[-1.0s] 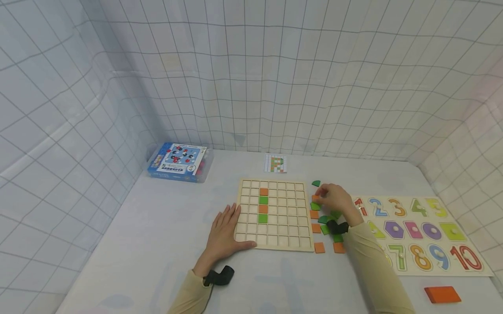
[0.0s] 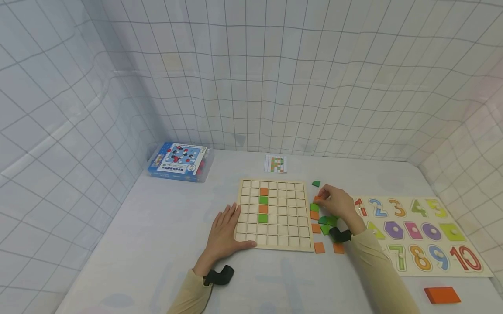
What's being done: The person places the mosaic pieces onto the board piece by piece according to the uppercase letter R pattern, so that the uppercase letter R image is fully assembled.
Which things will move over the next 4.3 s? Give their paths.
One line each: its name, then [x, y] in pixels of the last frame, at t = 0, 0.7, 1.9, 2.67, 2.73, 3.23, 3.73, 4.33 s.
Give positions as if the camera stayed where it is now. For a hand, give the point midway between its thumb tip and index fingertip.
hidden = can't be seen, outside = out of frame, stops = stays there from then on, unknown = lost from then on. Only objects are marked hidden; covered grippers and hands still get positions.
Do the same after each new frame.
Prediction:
orange square tile: [317, 200] [309, 202] [264, 227] stops
right hand: [309, 200] [300, 203] [256, 227] [255, 228] [255, 228] [255, 229] [256, 229] [270, 214]

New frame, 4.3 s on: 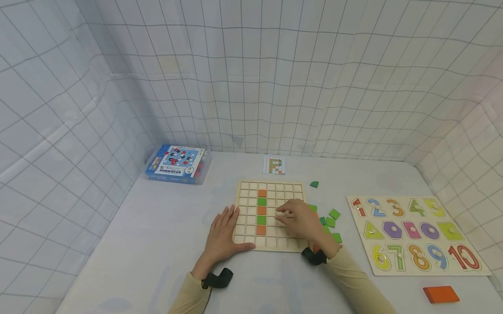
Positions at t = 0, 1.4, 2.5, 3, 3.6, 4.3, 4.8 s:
green square tile: [314, 208] [314, 208] [314, 208] [315, 209] [301, 212] [274, 230] [262, 239]
right hand: [268, 215] [302, 207] [304, 209] [305, 210] [294, 215] [265, 232] [255, 240]

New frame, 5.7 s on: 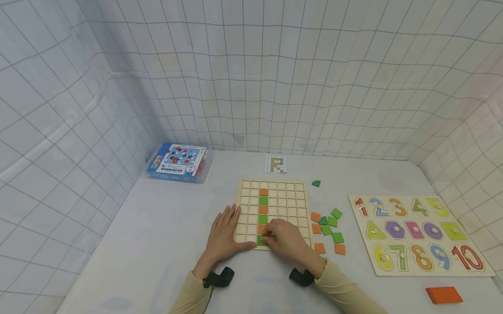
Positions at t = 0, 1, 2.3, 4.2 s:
right hand: [254, 240] [255, 240] [287, 217] [325, 214]

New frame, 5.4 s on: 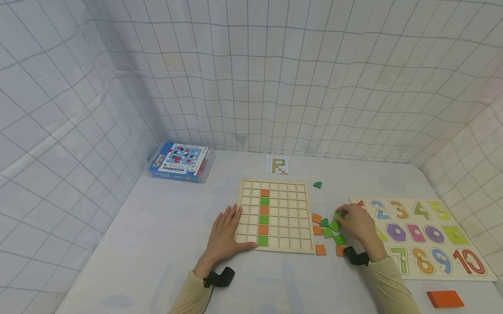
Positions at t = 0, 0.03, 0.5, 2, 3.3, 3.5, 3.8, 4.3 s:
green square tile: [339, 215] [339, 215] [339, 216] [293, 190] [274, 194] stops
right hand: [327, 218] [327, 218] [328, 218] [285, 190] [266, 192] stops

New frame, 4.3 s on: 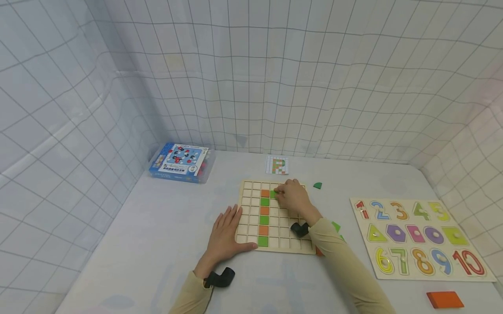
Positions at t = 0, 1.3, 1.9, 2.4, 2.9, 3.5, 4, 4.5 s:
orange square tile: [316, 219] [316, 219] [316, 219] [316, 219] [317, 218] [318, 215] [318, 215] [310, 204]
right hand: [267, 193] [285, 189] [302, 201] [307, 212] [308, 217] [308, 215] [308, 216] [300, 205]

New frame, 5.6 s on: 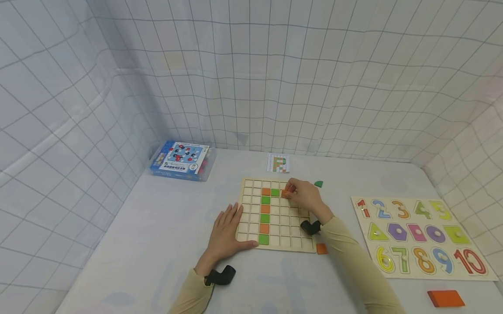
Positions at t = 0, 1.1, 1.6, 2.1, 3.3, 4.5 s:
right hand: [277, 193] [277, 193] [277, 193] [277, 194] [283, 185] [304, 181]

